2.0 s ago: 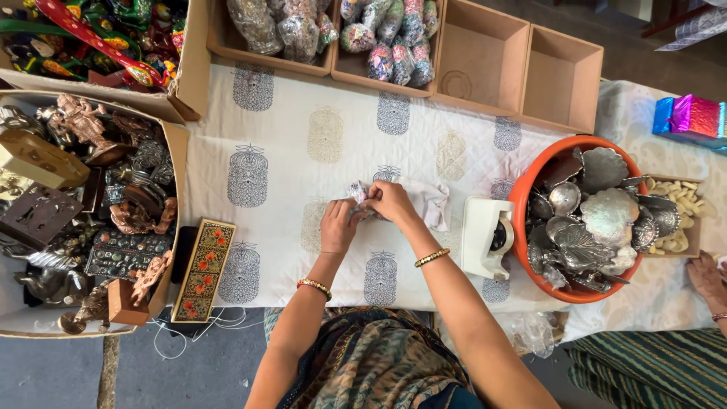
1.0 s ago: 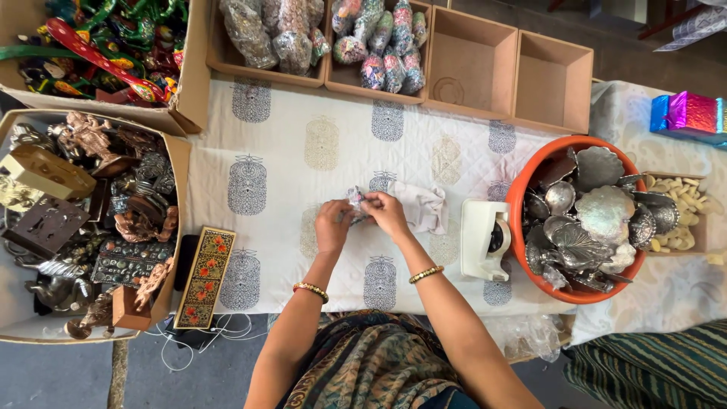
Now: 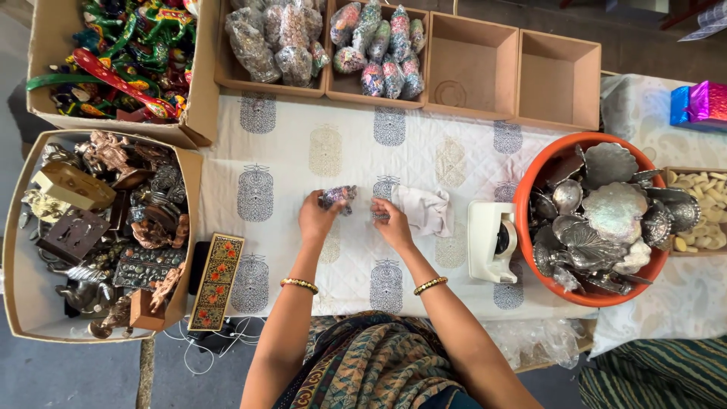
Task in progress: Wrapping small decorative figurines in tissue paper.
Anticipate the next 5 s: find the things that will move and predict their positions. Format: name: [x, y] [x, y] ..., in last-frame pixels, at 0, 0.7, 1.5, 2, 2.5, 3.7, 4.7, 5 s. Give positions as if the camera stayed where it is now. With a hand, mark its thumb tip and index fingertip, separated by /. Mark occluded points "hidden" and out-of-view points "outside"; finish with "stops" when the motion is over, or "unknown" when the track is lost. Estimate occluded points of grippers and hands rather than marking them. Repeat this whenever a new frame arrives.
bubble-wrapped purple figurine: [337, 198] [358, 198] [355, 202] [363, 154] [354, 85] stops
left hand: [343, 202]/[322, 193] [336, 208]/[329, 184] [338, 207]/[323, 202] [323, 214]/[296, 196] [327, 236]/[304, 204] stops
right hand: [374, 221]/[372, 199] [362, 208]/[363, 188] [354, 214]/[358, 191] [359, 166]/[362, 145] [353, 98]/[354, 69] [358, 92]/[362, 77] [354, 95]/[360, 76] [373, 84]/[372, 68]

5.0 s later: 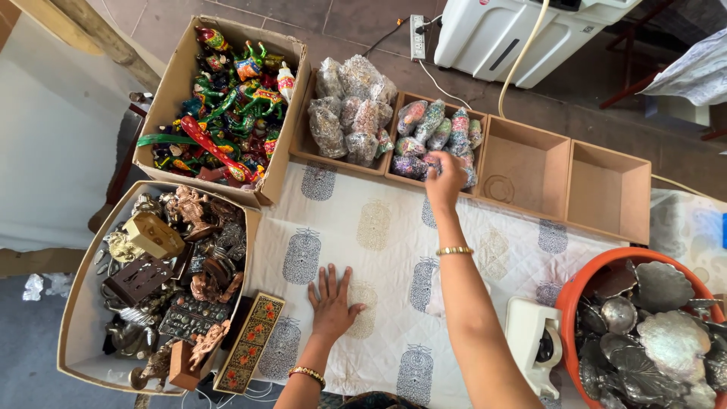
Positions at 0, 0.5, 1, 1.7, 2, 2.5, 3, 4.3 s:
left hand: [365, 304]/[347, 269] [365, 301]/[349, 264] [363, 302]/[348, 263] [254, 275]/[262, 245] [139, 235]/[133, 213] [234, 149]/[233, 139] [271, 139]/[271, 122] [375, 230]/[372, 231]
right hand: [430, 168]/[433, 155] [424, 282]/[426, 275] [427, 307]/[444, 283] [415, 328]/[443, 302] [413, 338]/[432, 317] [397, 339]/[414, 307] [386, 344]/[407, 297] [385, 343]/[407, 294]

